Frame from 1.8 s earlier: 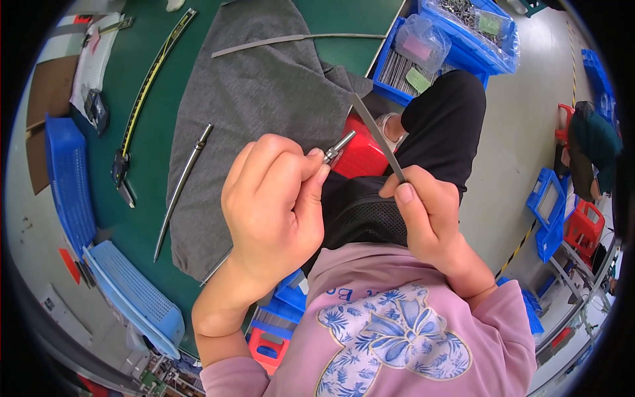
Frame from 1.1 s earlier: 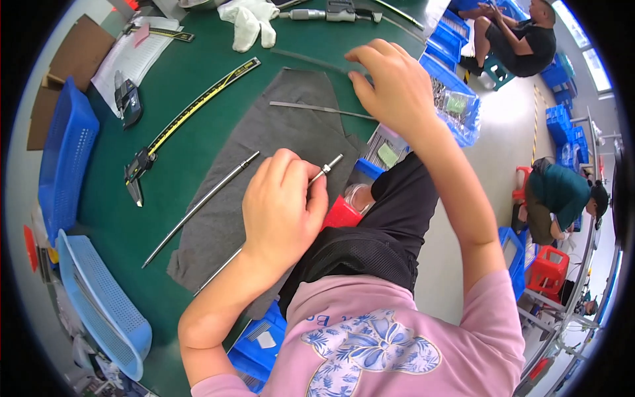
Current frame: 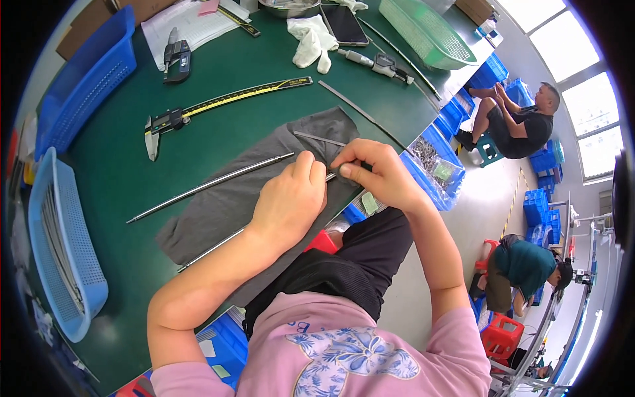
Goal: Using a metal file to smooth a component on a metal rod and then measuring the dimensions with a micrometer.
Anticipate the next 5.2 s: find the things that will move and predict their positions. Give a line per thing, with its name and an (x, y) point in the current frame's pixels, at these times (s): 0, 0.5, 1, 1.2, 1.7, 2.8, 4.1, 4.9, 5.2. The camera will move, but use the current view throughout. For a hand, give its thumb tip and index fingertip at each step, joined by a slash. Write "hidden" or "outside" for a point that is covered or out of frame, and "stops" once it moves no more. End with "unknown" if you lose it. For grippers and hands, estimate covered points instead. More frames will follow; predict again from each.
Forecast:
steel rod with collar: (258, 220) (259, 220) (259, 219) (260, 217) (256, 220) (250, 224) (267, 228) (264, 255) (262, 256)
gray digital micrometer: (380, 65) (380, 65) (380, 65) (380, 65) (380, 65) (383, 68) (443, 122) (374, 226) (369, 228)
dark gray cloth: (256, 203) (254, 201) (253, 200) (255, 198) (254, 200) (284, 186) stops
left hand: (317, 187)/(313, 180) (315, 186)/(311, 181) (313, 186)/(310, 182) (313, 187)/(311, 181) (313, 189)/(310, 189) (305, 201)/(303, 192) (311, 226)/(319, 212) (312, 277)/(322, 265) (313, 280)/(321, 269)
right hand: (342, 172)/(338, 164) (345, 177)/(338, 166) (341, 167)/(337, 159) (350, 159)/(347, 152) (343, 176)/(336, 164) (405, 68)/(403, 61) (443, 110)/(418, 93) (400, 188)/(350, 231) (401, 188)/(350, 230)

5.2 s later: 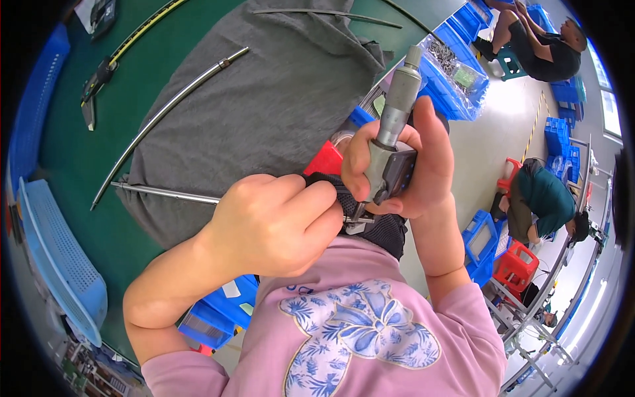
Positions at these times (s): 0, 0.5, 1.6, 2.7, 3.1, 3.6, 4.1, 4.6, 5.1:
steel rod with collar: (241, 204) (242, 206) (244, 207) (241, 204) hidden (187, 204) (224, 183) (232, 193) (230, 210)
gray digital micrometer: (389, 154) (385, 155) (387, 157) (373, 151) (416, 154) (371, 186) (376, 167) (419, 160) (378, 152)
left hand: (315, 224)/(322, 211) (311, 226)/(320, 212) (302, 219)/(307, 205) (300, 219)/(305, 203) unknown
right hand: (431, 90)/(358, 156) (419, 90)/(351, 154) (374, 100)/(315, 155) (371, 93)/(313, 139) (414, 107)/(351, 145) (307, 211)/(303, 188) (318, 186)/(321, 172) (382, 162)/(354, 161) (385, 102)/(327, 154)

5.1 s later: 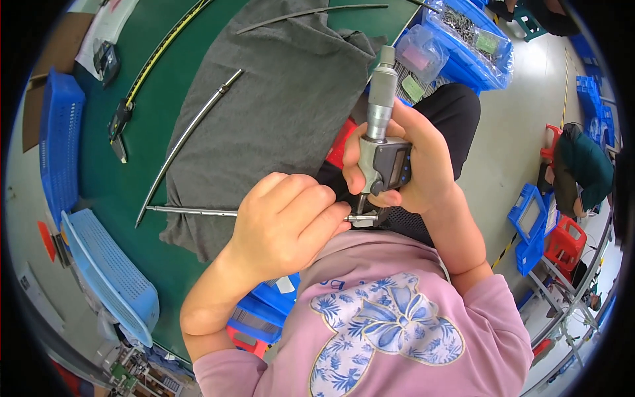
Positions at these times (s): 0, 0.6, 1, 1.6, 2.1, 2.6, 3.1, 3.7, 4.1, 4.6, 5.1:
steel rod with collar: (260, 215) (260, 218) (261, 221) (261, 223) (263, 223) (264, 224) (261, 224) (230, 182) (232, 181) (231, 187) (252, 174)
gray digital micrometer: (378, 147) (366, 155) (368, 157) (370, 165) (373, 167) (375, 168) (376, 163) outside outside outside outside
left hand: (340, 226)/(342, 209) (334, 233)/(336, 218) (336, 232)/(336, 220) (328, 234)/(331, 218) (328, 236)/(333, 220) (328, 237)/(335, 221) (328, 234)/(334, 221) (321, 158)/(316, 149) (317, 157)/(312, 147) (306, 164)/(302, 155) (335, 151)/(333, 141)
right hand: (394, 88)/(343, 152) (381, 94)/(332, 167) (384, 92)/(332, 168) (370, 103)/(323, 154) (372, 104)/(323, 162) (370, 108)/(324, 172) (375, 100)/(323, 169) outside outside outside (347, 11)/(354, 3)

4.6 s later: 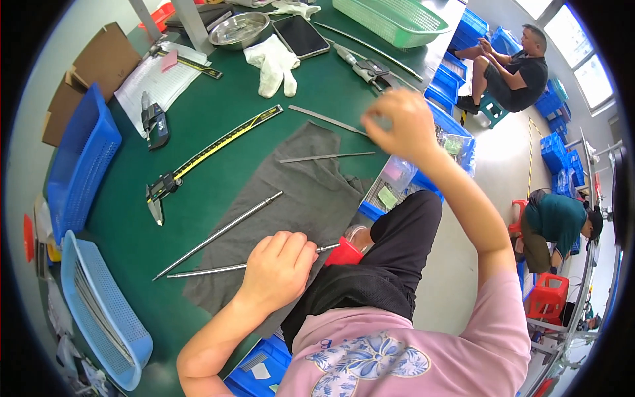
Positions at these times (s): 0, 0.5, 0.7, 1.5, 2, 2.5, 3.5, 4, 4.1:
steel rod with collar: (252, 265) (274, 258) (276, 255) (288, 257) stops
small thin metal file: (326, 157) (335, 145) (360, 145) (357, 233) (358, 224) (345, 227) (348, 234) (345, 229) (343, 227)
left hand: (310, 256)/(309, 249) (333, 248)/(334, 241) (336, 243)/(335, 238) (332, 246)/(337, 236) (329, 236)/(332, 228) (332, 235)/(336, 227) (336, 233)/(333, 237) stops
right hand: (370, 109)/(378, 108) (350, 146)/(355, 139) (372, 163)/(374, 159) (377, 250)/(373, 244) (363, 254)/(361, 250) (352, 254)/(354, 250) (353, 258)/(350, 248) (353, 258)/(350, 242) (353, 258)/(350, 242)

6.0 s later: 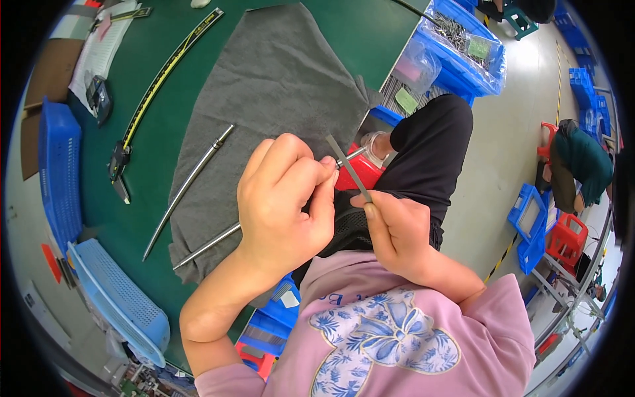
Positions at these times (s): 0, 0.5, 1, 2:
small thin metal file: (353, 174) (347, 167) (330, 140) (373, 181)
right hand: (360, 206)/(358, 195) (367, 197)/(357, 191) (346, 183)/(350, 173) (388, 210)/(373, 217)

